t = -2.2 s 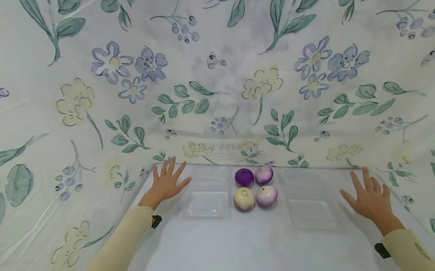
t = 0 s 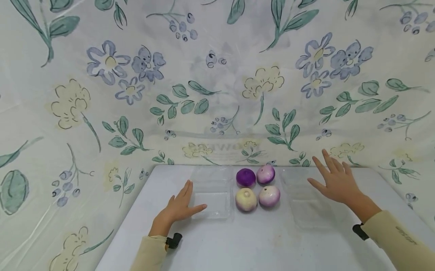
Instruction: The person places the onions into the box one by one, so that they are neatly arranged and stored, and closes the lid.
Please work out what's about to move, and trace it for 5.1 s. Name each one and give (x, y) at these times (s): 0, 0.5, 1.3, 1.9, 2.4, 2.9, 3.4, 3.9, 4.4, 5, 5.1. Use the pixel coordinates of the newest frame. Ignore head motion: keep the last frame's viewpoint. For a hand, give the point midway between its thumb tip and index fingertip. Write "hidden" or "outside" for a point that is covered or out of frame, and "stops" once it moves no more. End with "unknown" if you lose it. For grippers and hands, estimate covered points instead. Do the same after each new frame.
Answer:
right hand: (300, 169) (281, 170) (249, 177) (230, 188) (227, 190) (226, 192) (226, 196) (223, 200) (225, 203) (229, 199) (229, 197)

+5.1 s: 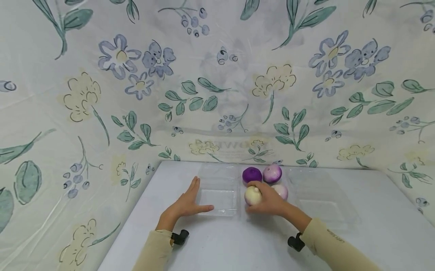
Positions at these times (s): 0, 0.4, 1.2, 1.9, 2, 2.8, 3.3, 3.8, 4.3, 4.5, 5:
cream-white onion: (254, 196) (249, 188) (226, 186) (217, 190) (216, 191) (209, 194) stops
right hand: (235, 196) (230, 188) (209, 186) (201, 189) (199, 190) (193, 192) stops

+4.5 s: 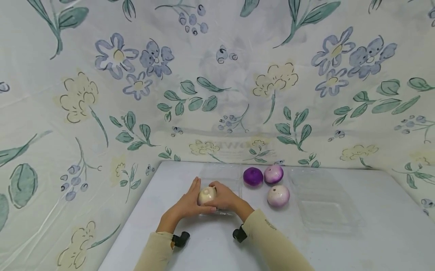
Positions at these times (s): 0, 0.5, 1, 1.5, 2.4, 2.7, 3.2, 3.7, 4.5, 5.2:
right hand: (195, 194) (195, 192) (198, 190) (202, 186) (214, 172) (222, 166) (230, 164) (234, 165) (235, 171) (234, 174)

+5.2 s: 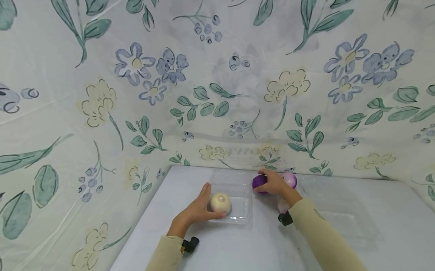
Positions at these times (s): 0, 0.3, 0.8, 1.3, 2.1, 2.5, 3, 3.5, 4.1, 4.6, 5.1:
dark purple onion: (261, 184) (261, 184) (261, 186) (260, 187) (260, 186) (264, 182) (267, 182) (269, 182) (261, 183) (250, 189) (245, 191)
right hand: (244, 179) (244, 181) (245, 183) (243, 186) (243, 185) (247, 180) (251, 180) (252, 181) (247, 181) (236, 188) (231, 189)

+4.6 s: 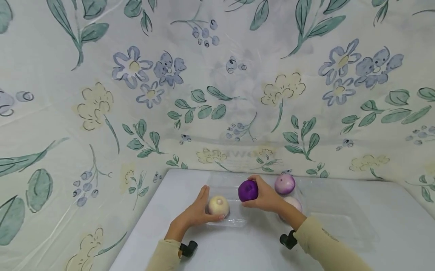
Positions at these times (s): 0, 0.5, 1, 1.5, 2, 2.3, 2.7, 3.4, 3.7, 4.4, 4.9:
dark purple onion: (248, 191) (243, 193) (237, 198) (235, 202) stops
right hand: (233, 190) (228, 191) (223, 197) (221, 201) (219, 202) (219, 202) (219, 202) (218, 201) (219, 201) (225, 189) (232, 184)

